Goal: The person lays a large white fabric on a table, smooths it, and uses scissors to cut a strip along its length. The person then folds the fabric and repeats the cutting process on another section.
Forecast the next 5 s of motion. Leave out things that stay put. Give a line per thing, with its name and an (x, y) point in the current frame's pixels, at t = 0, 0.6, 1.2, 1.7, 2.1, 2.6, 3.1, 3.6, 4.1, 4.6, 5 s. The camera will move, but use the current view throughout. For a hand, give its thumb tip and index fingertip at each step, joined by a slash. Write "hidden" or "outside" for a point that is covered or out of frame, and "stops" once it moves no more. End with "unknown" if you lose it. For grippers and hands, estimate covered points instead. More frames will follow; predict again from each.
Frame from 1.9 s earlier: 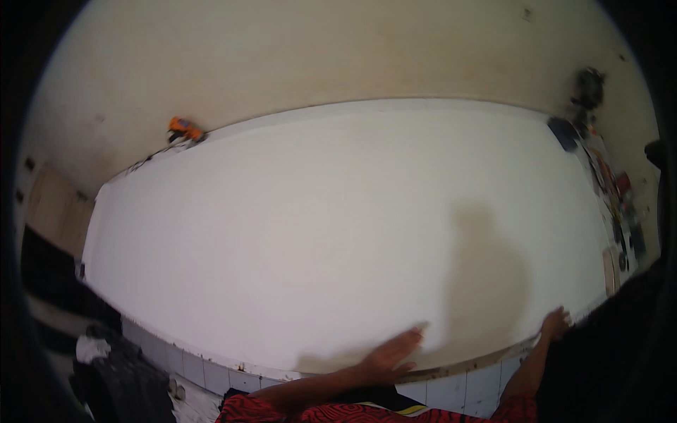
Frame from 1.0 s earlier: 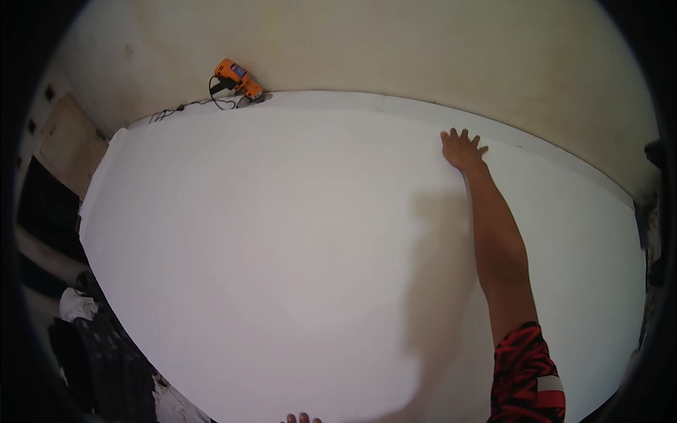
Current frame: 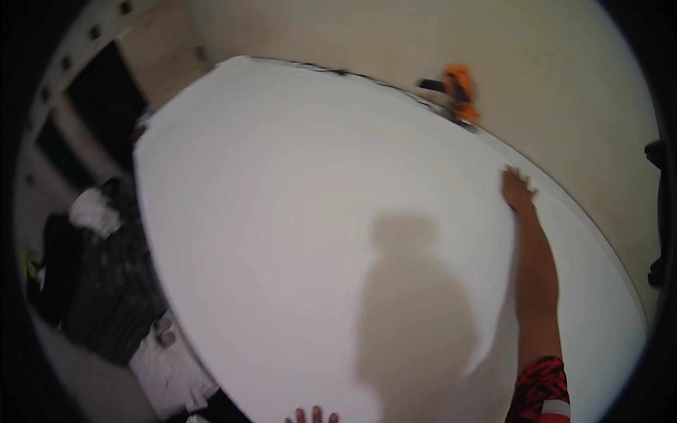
large white fabric: (338, 254) (357, 175) (357, 175) (357, 175) (357, 175) (223, 123) (210, 126) (220, 139) (209, 123) (220, 138) (218, 138)
long wooden plank: hidden (141, 132) (141, 132) (141, 132) (148, 139) (229, 65) stops
left hand: outside/(336, 411) outside (133, 270)/(142, 262) (120, 212)/(124, 213) (131, 155)/(134, 153) (159, 126)/(162, 124) (135, 125)/(136, 126) (230, 73)/(234, 74) (227, 49)/(230, 50) (232, 72)/(235, 70) (235, 72)/(237, 73)
right hand: (503, 175)/(510, 168) (180, 334)/(180, 305) (144, 202)/(149, 181) (138, 141)/(145, 138) (153, 136)/(164, 136) (155, 129)/(155, 128) (148, 142)/(154, 149) (147, 123)/(153, 128) (134, 131)/(137, 137) (140, 148)/(141, 149) (137, 143)/(137, 144)

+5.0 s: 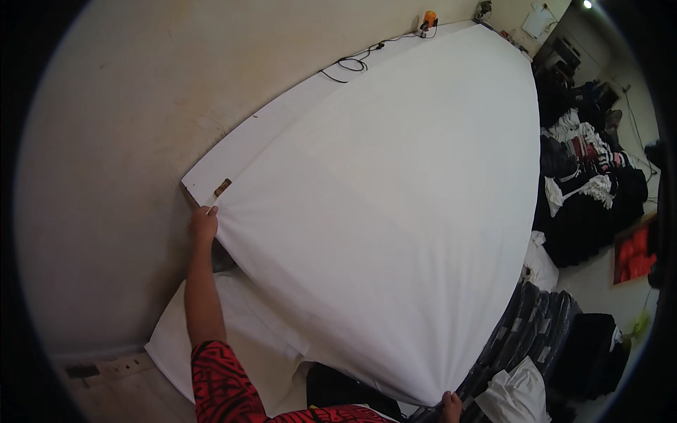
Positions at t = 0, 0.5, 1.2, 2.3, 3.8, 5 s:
large white fabric: (391, 211) (409, 210) (414, 194) (410, 204) (410, 204) (407, 209)
black scissors: hidden hidden hidden (514, 276) (516, 323) (504, 306)
left hand: (212, 209)/(207, 212) (300, 207)/(274, 195) (408, 300)/(387, 287) (458, 304)/(444, 298) (489, 318)/(490, 311) (495, 323)/(496, 317)
right hand: (447, 391)/(440, 397) (462, 383)/(458, 387) (472, 326)/(465, 331) (505, 275)/(504, 270) (513, 337)/(509, 333) (501, 311)/(495, 313)

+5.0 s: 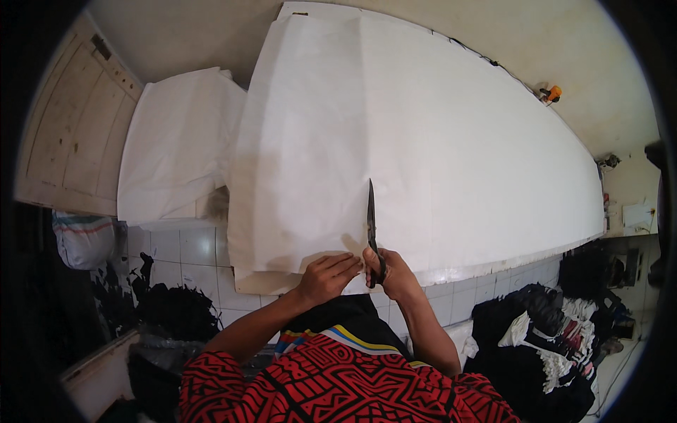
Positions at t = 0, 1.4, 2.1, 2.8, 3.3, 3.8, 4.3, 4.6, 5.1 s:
large white fabric: (397, 153) (371, 151) (361, 153) (352, 155) (347, 158) (344, 156) (340, 152) (336, 154) (334, 152)
black scissors: (372, 235) (370, 147) (367, 116) (367, 99) (365, 79) (364, 67) (364, 57) (364, 52) (362, 41)
left hand: (352, 273)/(359, 265) (233, 176)/(235, 182) (235, 176)/(236, 185) (235, 178)/(236, 190) stops
right hand: (366, 250)/(364, 266) (367, 157)/(368, 185) (367, 120)/(370, 149) (366, 103)/(370, 129) (362, 82)/(368, 109) (362, 61)/(368, 86) (359, 51)/(367, 73) (358, 47)/(367, 67) (355, 38)/(365, 54)

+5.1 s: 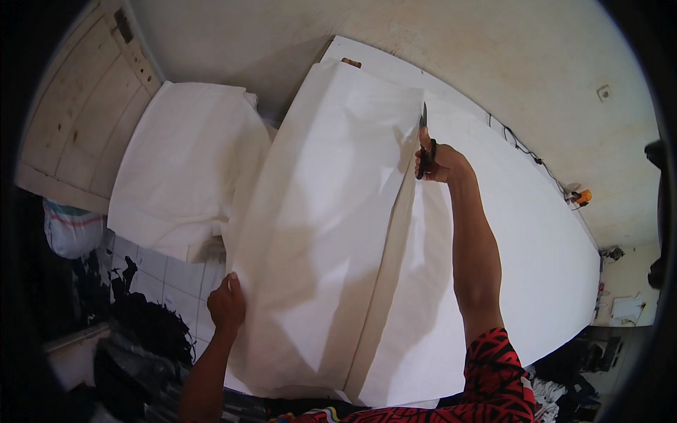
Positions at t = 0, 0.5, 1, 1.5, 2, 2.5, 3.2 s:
large white fabric: (349, 233) (347, 231) (340, 229) (330, 216) (325, 241) (308, 223) (295, 239)
black scissors: (424, 137) (426, 120) (425, 112) (436, 145) (428, 366) (426, 378) (426, 378)
long wooden plank: (351, 63) (351, 63) (351, 63) (351, 63) (351, 63) (280, 233) (419, 231)
left hand: (233, 276)/(232, 280) (233, 276)/(232, 278) (235, 277)/(232, 280) (228, 275)/(225, 266) (337, 349)/(336, 336) (258, 325)/(245, 300) (288, 331)/(290, 317)
right hand: (417, 130)/(422, 153) (420, 111)/(423, 134) (421, 99)/(423, 118) (427, 152)/(426, 173) (406, 387)/(414, 382) (248, 267)/(291, 265) (392, 340)/(422, 332)

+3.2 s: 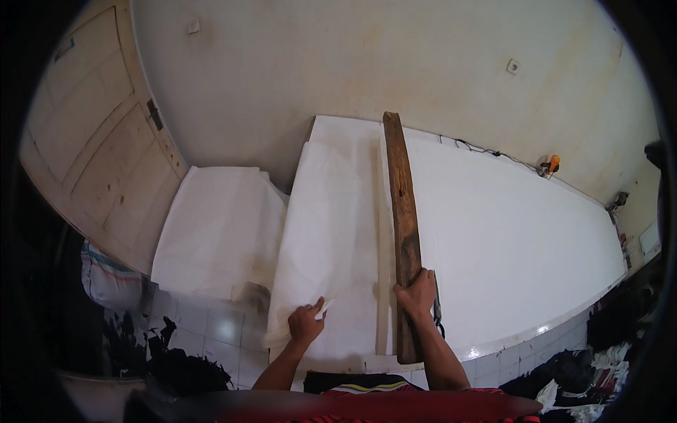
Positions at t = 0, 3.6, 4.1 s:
large white fabric: (317, 238) (615, 221) (637, 237)

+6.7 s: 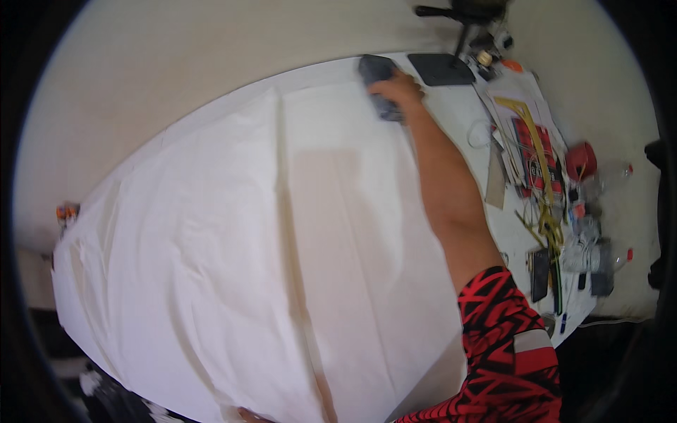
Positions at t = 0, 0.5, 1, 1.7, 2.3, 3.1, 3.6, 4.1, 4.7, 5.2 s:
large white fabric: (196, 264) (199, 261) (233, 374) (238, 348) (229, 360) (250, 343) (254, 354) (256, 356) (254, 358) (197, 378)
dark blue wrapped brick: (383, 87) (427, 126) stops
left hand: (240, 408)/(235, 410) (234, 404)/(236, 403) (288, 420)/(300, 381) outside (162, 397)/(171, 396) (167, 388)/(175, 391) (168, 389)/(176, 393) (172, 389)/(179, 393) (163, 386)/(169, 380) (131, 388)/(138, 384)
right hand: (374, 95)/(396, 73) (374, 147)/(371, 125) (405, 363)/(401, 342) (440, 400)/(434, 385) (453, 401)/(456, 385) (466, 370)/(473, 363) (466, 377)/(471, 374) (465, 380)/(472, 376) (473, 373)/(475, 373) (440, 365)/(460, 347)

